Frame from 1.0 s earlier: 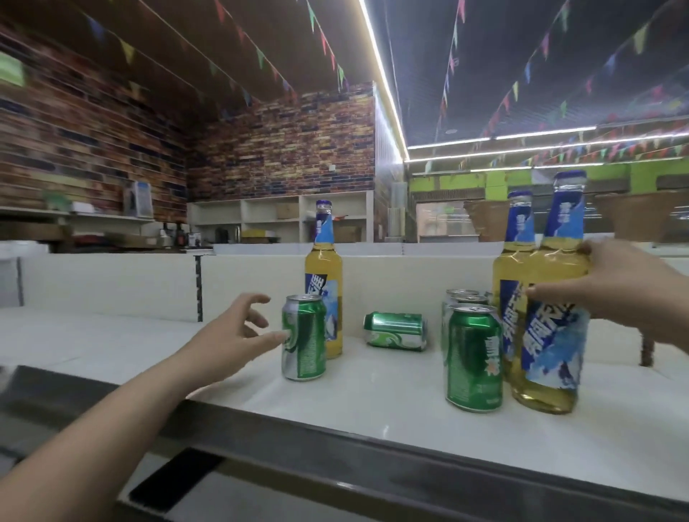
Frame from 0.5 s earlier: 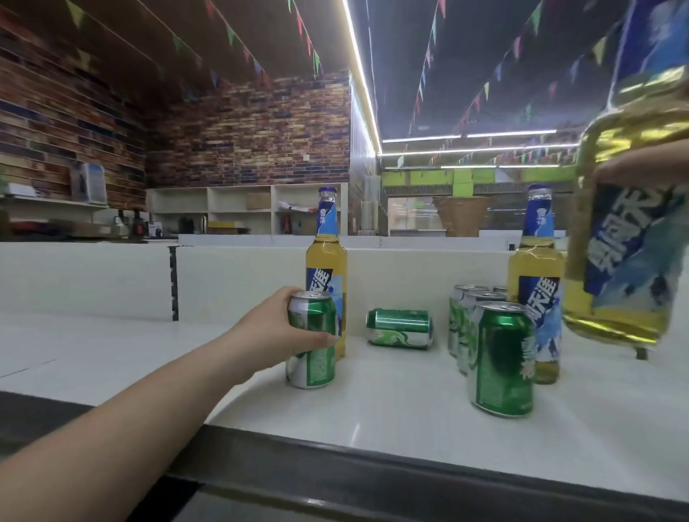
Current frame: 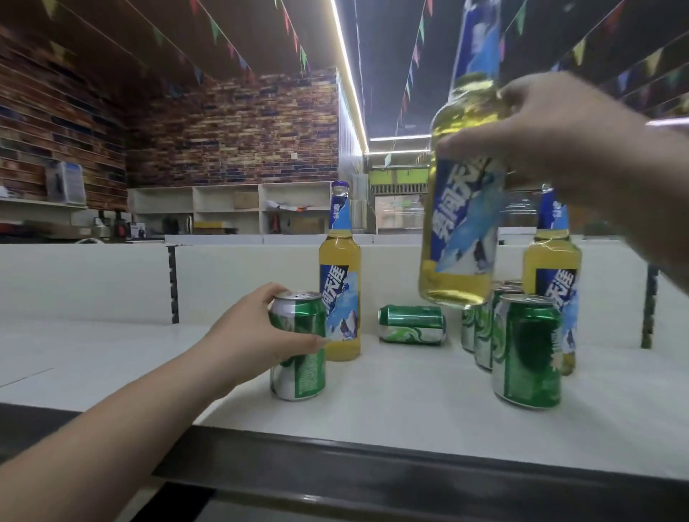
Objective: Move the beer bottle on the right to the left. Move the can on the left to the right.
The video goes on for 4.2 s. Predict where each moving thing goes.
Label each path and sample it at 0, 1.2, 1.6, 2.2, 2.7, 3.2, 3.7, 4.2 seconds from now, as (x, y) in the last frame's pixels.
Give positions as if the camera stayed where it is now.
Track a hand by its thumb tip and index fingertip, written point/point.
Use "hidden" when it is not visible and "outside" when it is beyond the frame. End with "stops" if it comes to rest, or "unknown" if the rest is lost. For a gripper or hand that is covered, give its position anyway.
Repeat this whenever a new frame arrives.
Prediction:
beer bottle with blue label: (465, 188) (330, 298) stops
green and silver beer can: (297, 346) (263, 354) (272, 254) (646, 208) (605, 336) (592, 349) (593, 356) (593, 356)
beer bottle with blue label: (553, 285) (553, 285) (553, 285) (553, 285) (553, 285) (553, 285) (549, 273) (563, 270)
left hand: (323, 346)/(304, 307) (298, 373)/(279, 312) (340, 284)/(286, 192) (614, 298)/(495, 212) (545, 373)/(510, 326) (555, 370)/(511, 330) (523, 372)/(462, 332) (298, 294)/(272, 292)
right hand: (454, 143)/(480, 133) (295, 278)/(341, 244) (333, 118)/(339, 141) (625, 183)/(608, 125) (578, 322)/(584, 263) (571, 327)/(571, 280) (524, 267)/(537, 254) (541, 269)/(559, 253)

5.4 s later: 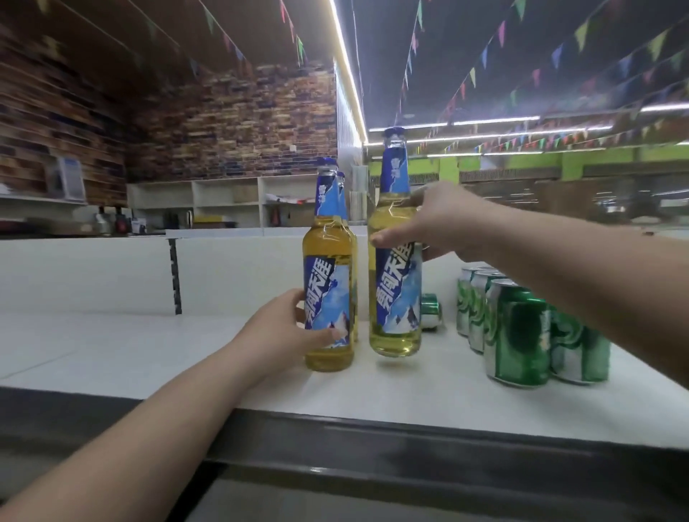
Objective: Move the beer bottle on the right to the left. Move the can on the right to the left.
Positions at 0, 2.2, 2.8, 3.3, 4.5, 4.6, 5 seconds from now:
beer bottle with blue label: (395, 264) (380, 285) stops
green and silver beer can: (430, 312) (426, 280) (561, 221) (546, 266) (557, 274) (557, 274) hidden
left hand: (348, 326)/(323, 290) (352, 360)/(292, 269) (348, 378)/(301, 251) (410, 302)/(404, 300) (556, 339)/(503, 296) (554, 339)/(504, 296) (545, 341)/(508, 289)
right hand: (364, 246)/(394, 223) (412, 267)/(405, 256) (538, 209)/(565, 211) (527, 277)/(542, 276) (586, 253)/(570, 262) (587, 310)/(572, 285) (600, 328)/(553, 279)

